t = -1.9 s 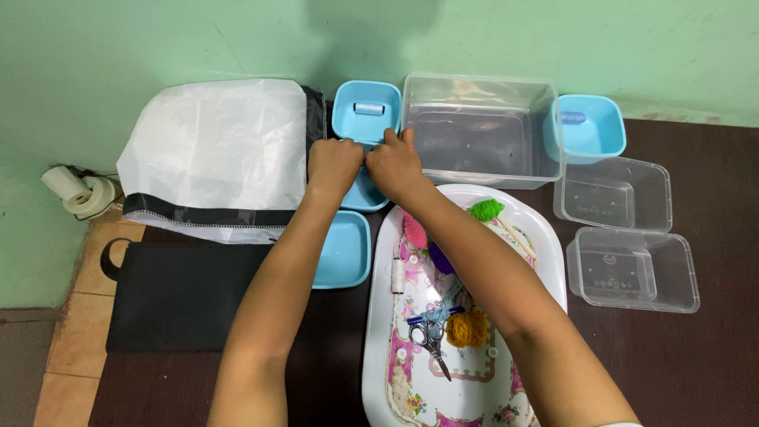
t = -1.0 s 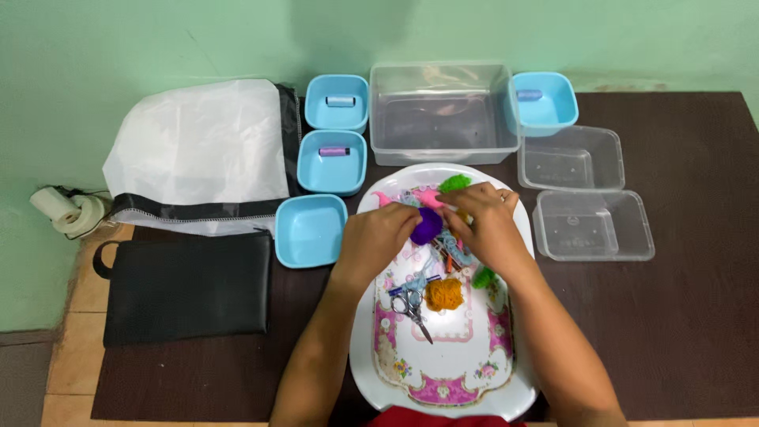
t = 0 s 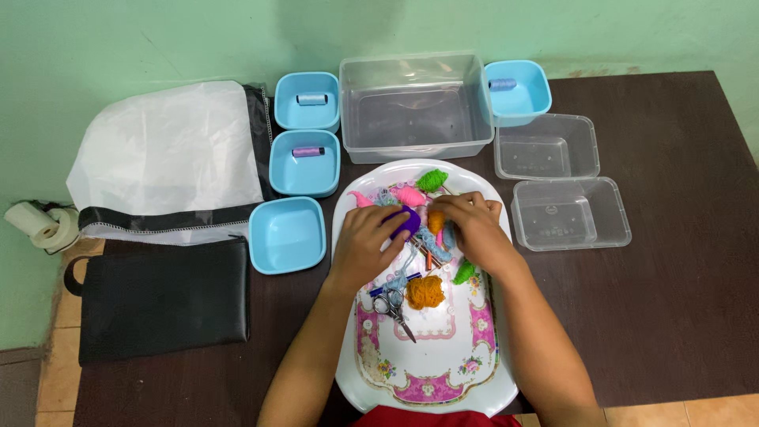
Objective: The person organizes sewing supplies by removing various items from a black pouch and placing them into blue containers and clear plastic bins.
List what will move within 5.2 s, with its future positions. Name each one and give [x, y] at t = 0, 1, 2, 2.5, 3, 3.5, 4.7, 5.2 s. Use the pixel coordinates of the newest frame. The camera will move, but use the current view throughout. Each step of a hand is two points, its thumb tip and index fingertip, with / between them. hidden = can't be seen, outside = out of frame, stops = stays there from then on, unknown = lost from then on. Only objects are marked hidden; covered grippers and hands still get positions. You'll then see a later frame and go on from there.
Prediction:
pale pink thread spool: hidden [432, 199] [526, 92] [517, 93] [509, 94] [503, 95] stops
purple yarn ball: [406, 222] [395, 232] stops
left hand: [405, 233]/[403, 216] [408, 237]/[398, 232] [519, 92]/[517, 87] [510, 77]/[505, 85] [512, 71]/[511, 75] [455, 146]/[449, 141] [382, 215]/[387, 205] [380, 215]/[386, 207]
right hand: [455, 228]/[433, 208] [439, 209]/[449, 183] [535, 99]/[535, 83] [526, 94]/[522, 91] [531, 83]/[530, 80] [488, 146]/[488, 136] [416, 281]/[405, 271] [400, 307]/[383, 297]

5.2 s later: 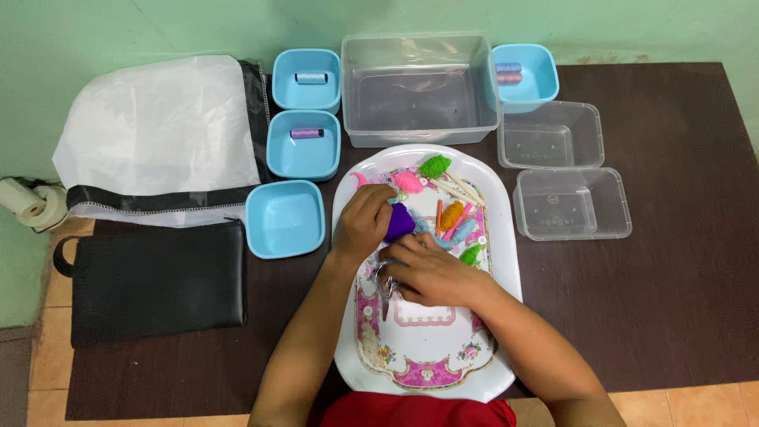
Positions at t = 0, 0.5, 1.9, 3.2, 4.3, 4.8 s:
small metal scissors: [385, 291] [413, 212] [413, 184] [539, 135] [535, 140] [535, 140]
left hand: [383, 201]/[390, 192] [400, 218]/[406, 198] [420, 202]/[416, 189] [534, 164]/[532, 168] [540, 125]/[538, 129] [426, 169]/[430, 160]
right hand: [401, 294]/[384, 283] [419, 229]/[430, 204] [432, 223]/[438, 194] [560, 137]/[550, 132] [585, 117]/[575, 109] [494, 189]/[485, 174]

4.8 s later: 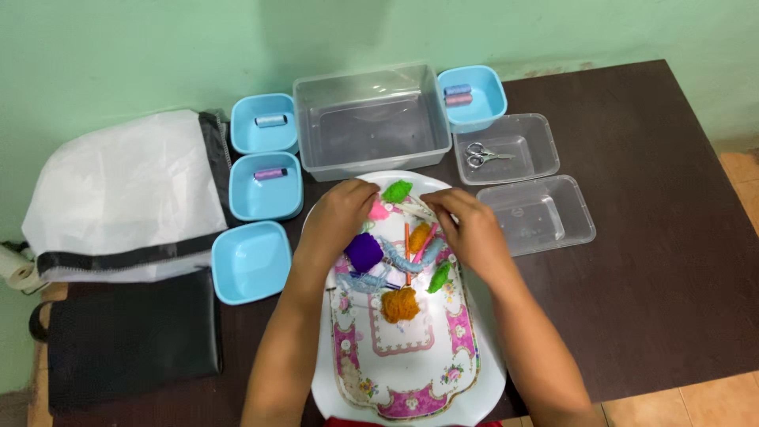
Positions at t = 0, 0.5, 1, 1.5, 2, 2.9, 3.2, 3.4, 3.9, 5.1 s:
purple yarn ball: [363, 251] [363, 251] [397, 239] [442, 178] [399, 197] [421, 193] [425, 193] [424, 193] [419, 198] [419, 198]
small pink yarn ball: [378, 210] [378, 210] [378, 210] [377, 207] [352, 192] [396, 201] [394, 186] [388, 192] stops
left hand: [373, 197]/[376, 188] [338, 218]/[351, 198] [354, 213]/[356, 198] [366, 220]/[369, 200] [354, 205]/[343, 186] [387, 208]/[396, 189] [389, 195]/[390, 180] [385, 189]/[388, 178] [371, 200]/[362, 189] [422, 247]/[410, 227]
right hand: [437, 210]/[426, 197] [375, 259]/[374, 220] [394, 248]/[397, 215] [437, 190]/[463, 176] [398, 212]/[414, 192] [450, 209]/[435, 178] [453, 197]/[443, 185] [435, 200]/[435, 189] [426, 212]/[417, 199] [452, 196]/[445, 189]

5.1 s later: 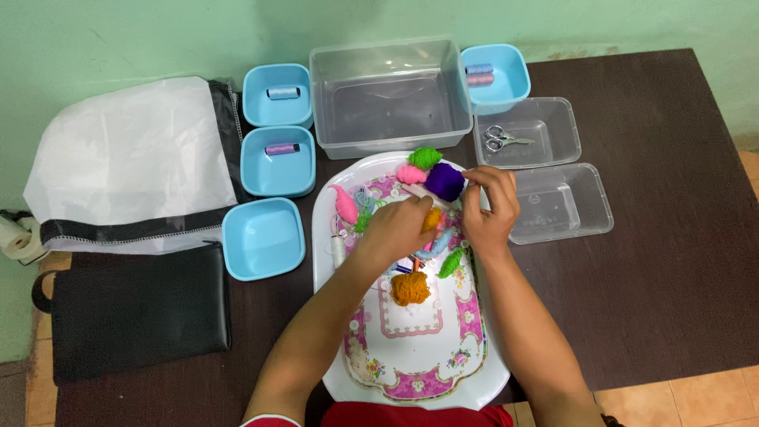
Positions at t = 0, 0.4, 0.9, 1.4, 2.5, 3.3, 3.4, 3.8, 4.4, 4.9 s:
small orange yarn skein: [432, 218] [437, 219] [421, 177] [419, 178] [450, 183] [420, 203] [423, 217] stops
light blue yarn tangle with blue crochet hook: [398, 268] [398, 268] [398, 268] [398, 268] [398, 268] [398, 268] [398, 268] [376, 270] [383, 254] [384, 252]
left hand: [437, 233]/[425, 212] [429, 227]/[429, 211] [420, 187]/[420, 164] [416, 188]/[410, 167] [387, 206]/[389, 199] [376, 195]/[384, 190] [378, 193]/[385, 184] [383, 189]/[390, 180] [392, 220]/[388, 212] [379, 236]/[378, 226]
right hand: [474, 181]/[468, 173] [470, 181]/[463, 174] [437, 195]/[440, 180] [449, 191]/[448, 175] [445, 188]/[457, 167] [421, 212]/[422, 196] [416, 216]/[414, 203] [411, 243]/[406, 229] [438, 206]/[444, 195] [445, 199]/[447, 188]

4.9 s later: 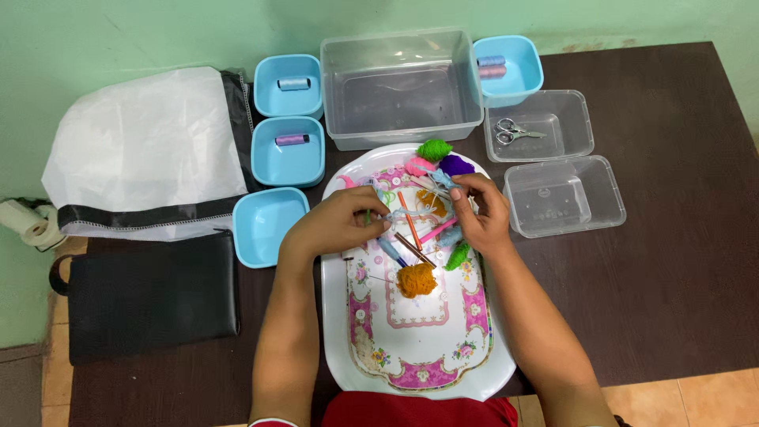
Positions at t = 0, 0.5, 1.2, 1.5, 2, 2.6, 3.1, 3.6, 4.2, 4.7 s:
light blue yarn tangle with blue crochet hook: [391, 237] [386, 249] [464, 179] [479, 161] [481, 175] [481, 185] [467, 176] stops
green and blue yarn scrap: hidden [375, 201] [375, 201] [375, 201] [375, 201] [375, 201] [375, 201] [375, 201] [364, 205] [392, 202]
left hand: [386, 226]/[386, 216] [375, 257]/[383, 243] [443, 187]/[449, 169] [461, 163]/[469, 149] [465, 174]/[472, 165] [462, 169]/[476, 154] [411, 186]/[415, 176] [357, 197]/[365, 182] [352, 210]/[350, 188] [352, 199]/[357, 178]
right hand: [454, 191]/[457, 179] [446, 201]/[433, 192] [512, 172]/[529, 166] [485, 177]/[497, 176] [467, 195]/[478, 196] [506, 172]/[503, 156] [459, 189]/[451, 180] [417, 217]/[408, 204] [364, 213]/[361, 186] [402, 196]/[398, 185]

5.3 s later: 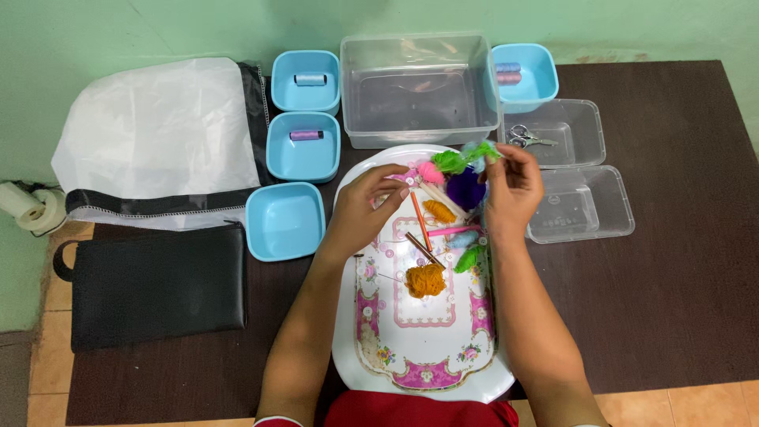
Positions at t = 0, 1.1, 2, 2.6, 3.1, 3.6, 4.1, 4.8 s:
purple thread spool: [306, 134] [306, 134] [306, 134] [306, 134] [306, 134] [306, 134] [303, 115] [298, 88]
green and blue yarn scrap: [480, 153] [464, 162] stops
small white button: [410, 180] hidden [397, 188] [357, 168] [341, 163] [355, 132] hidden hidden
left hand: [405, 194]/[404, 173] [373, 193]/[377, 181] [394, 199]/[390, 179] [353, 171]/[351, 159] [337, 162]/[334, 155] [302, 145]/[305, 142] [302, 140]/[302, 147] [287, 89]/[285, 85]
right hand: [488, 159]/[495, 151] [412, 207]/[400, 187] [408, 187]/[406, 179] [362, 169]/[357, 161] [348, 165]/[344, 156] [349, 114]/[345, 121] [318, 119]/[320, 118] [313, 91]/[315, 87]

